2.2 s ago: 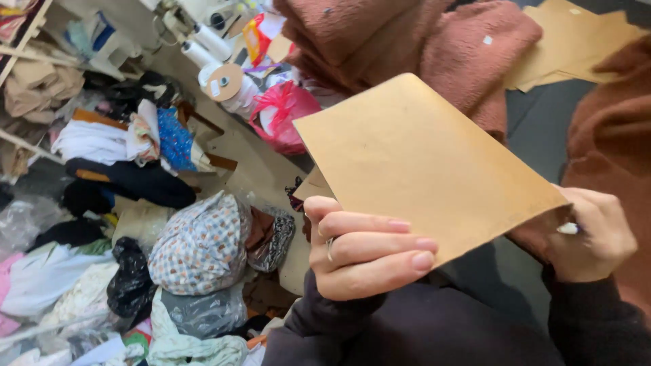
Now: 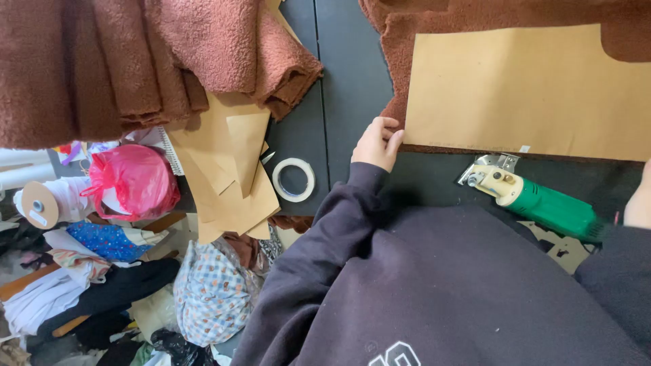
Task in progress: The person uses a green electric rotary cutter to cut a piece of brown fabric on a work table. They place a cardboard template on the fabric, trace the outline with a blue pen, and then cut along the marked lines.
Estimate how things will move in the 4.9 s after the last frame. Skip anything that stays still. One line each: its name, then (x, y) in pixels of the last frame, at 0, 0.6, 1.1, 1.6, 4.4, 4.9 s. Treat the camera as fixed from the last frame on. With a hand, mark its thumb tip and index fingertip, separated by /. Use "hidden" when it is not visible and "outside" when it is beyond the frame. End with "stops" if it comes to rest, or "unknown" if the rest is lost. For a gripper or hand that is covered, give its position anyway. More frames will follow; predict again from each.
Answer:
cardboard pattern template: (529, 94) (536, 78) (536, 78) (536, 78) (533, 85) (508, 94)
blue and white pen: hidden (482, 191) (590, 152) outside hidden hidden
brown fleece fabric piece: (509, 18) (509, 18) (393, 57) (400, 36) (510, 10) (510, 10)
left hand: (401, 134)/(393, 126) (390, 130)/(381, 125) (386, 122)/(377, 119) (384, 116)/(377, 113) (419, 115)/(408, 112) (405, 135)/(396, 139)
right hand: (596, 200)/(613, 196) (484, 212)/(486, 178) (640, 140)/(646, 132) outside unknown

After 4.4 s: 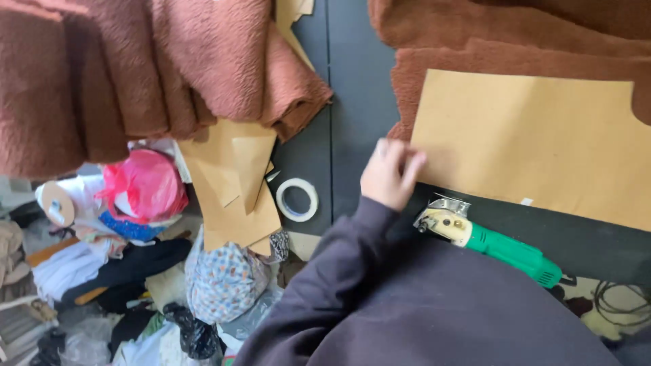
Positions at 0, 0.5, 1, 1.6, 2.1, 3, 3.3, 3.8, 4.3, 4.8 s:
cardboard pattern template: (544, 142) (497, 156) (580, 144) outside outside stops
left hand: (423, 158)/(412, 154) (410, 170)/(401, 172) (462, 168)/(465, 144) (616, 170)/outside (630, 164)/outside (631, 150)/outside (622, 150)/outside (622, 162)/outside (623, 153)/outside (596, 160)/(634, 141)

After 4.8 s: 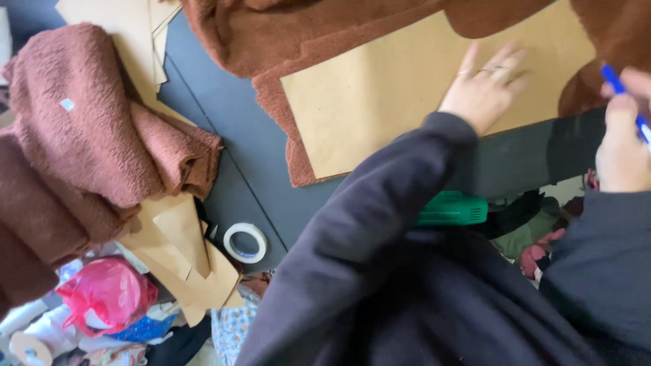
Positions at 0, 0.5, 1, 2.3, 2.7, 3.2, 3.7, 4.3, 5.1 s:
blue and white pen: (629, 104) (523, 72) (600, 51) (377, 56) (578, 7) (386, 54) (527, 33) (358, 121) (348, 127)
left hand: (499, 97)/(524, 69) (483, 126)/(475, 43) (480, 125)/(471, 38) (455, 129)/(403, 64) (456, 127)/(395, 57) (454, 129)/(399, 60) (445, 123)/(402, 76) (470, 170)/(438, 118) (470, 169)/(436, 118)
right hand: (623, 104)/(624, 83) (504, 57)/(499, 54) (593, 42)/(592, 37) (391, 45)/(388, 42) outside (405, 42)/(403, 38) (543, 3)/outside (391, 132)/(393, 126) (381, 131)/(383, 125)

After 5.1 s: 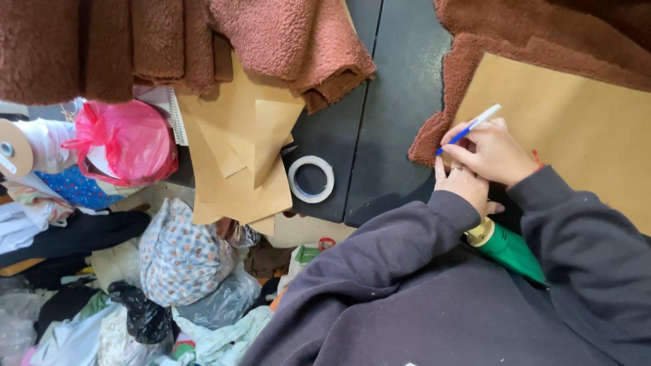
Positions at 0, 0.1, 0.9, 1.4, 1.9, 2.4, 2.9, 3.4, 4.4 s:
cardboard pattern template: (580, 127) (580, 127) (644, 192) (602, 173) (623, 273) (506, 320) (597, 353) hidden hidden
blue and white pen: (468, 129) (473, 112) hidden hidden outside stops
green electric rotary cutter: (506, 249) (506, 249) (506, 249) (506, 249) (506, 249) (506, 249) (506, 249) (465, 276) (571, 328)
left hand: (498, 213)/(487, 156) (497, 213)/(487, 154) (437, 166)/(432, 145) (446, 185)/(438, 159) (493, 255)/(494, 243) (464, 270)/(467, 257) (459, 240)/(462, 222) (438, 237)/(438, 221) (587, 227)/(631, 194)
right hand: (449, 146)/(450, 141) (453, 130)/(453, 127) unknown

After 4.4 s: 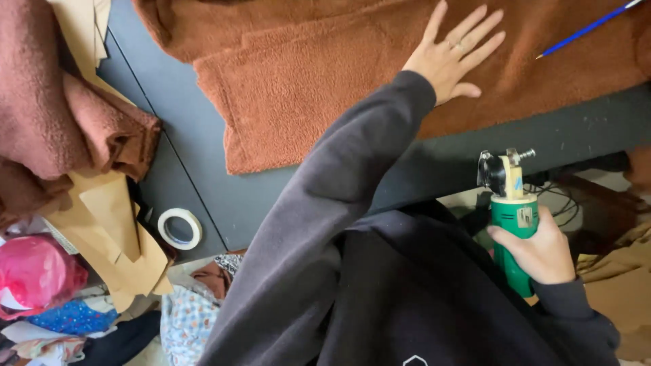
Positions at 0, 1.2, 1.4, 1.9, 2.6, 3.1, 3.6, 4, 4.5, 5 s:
green electric rotary cutter: (513, 219) (518, 183) (512, 179) (508, 169) (511, 154) (528, 133) (541, 129) (544, 109) (535, 77) outside
left hand: (481, 94)/(502, 29) (475, 124)/(469, 68) (476, 125)/(470, 69) (475, 129)/(471, 74) (475, 125)/(477, 71) (475, 124)/(484, 74) (453, 119)/(463, 67) (450, 100)/(462, 64) (448, 102)/(465, 67) (449, 91)/(464, 58)
right hand: (494, 231)/(514, 219) (489, 187)/(510, 171) (487, 181)/(507, 169) (482, 166)/(498, 158) (487, 152)/(496, 149) (506, 126)/(512, 121) (512, 139)/(528, 120) (519, 130)/(549, 99) (500, 94)/(532, 68) (560, 34)/outside

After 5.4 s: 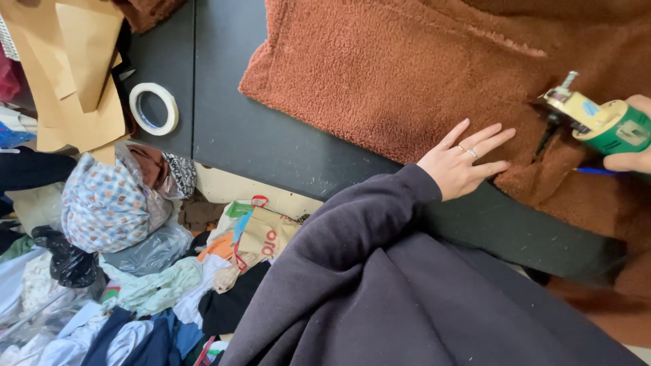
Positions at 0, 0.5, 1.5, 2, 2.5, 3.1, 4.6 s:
green electric rotary cutter: (605, 124) (575, 108) (524, 118) (540, 77) (555, 41) (495, 11) (447, 42)
left hand: (481, 178)/(507, 163) (478, 181)/(499, 176) (434, 109)/(437, 76) (440, 111)/(443, 76) (449, 111)/(454, 74) (443, 105)/(448, 66) (300, 99)/(284, 85)
right hand: (605, 164)/(609, 127) (577, 146)/(582, 105) (498, 127)/(525, 108) unknown

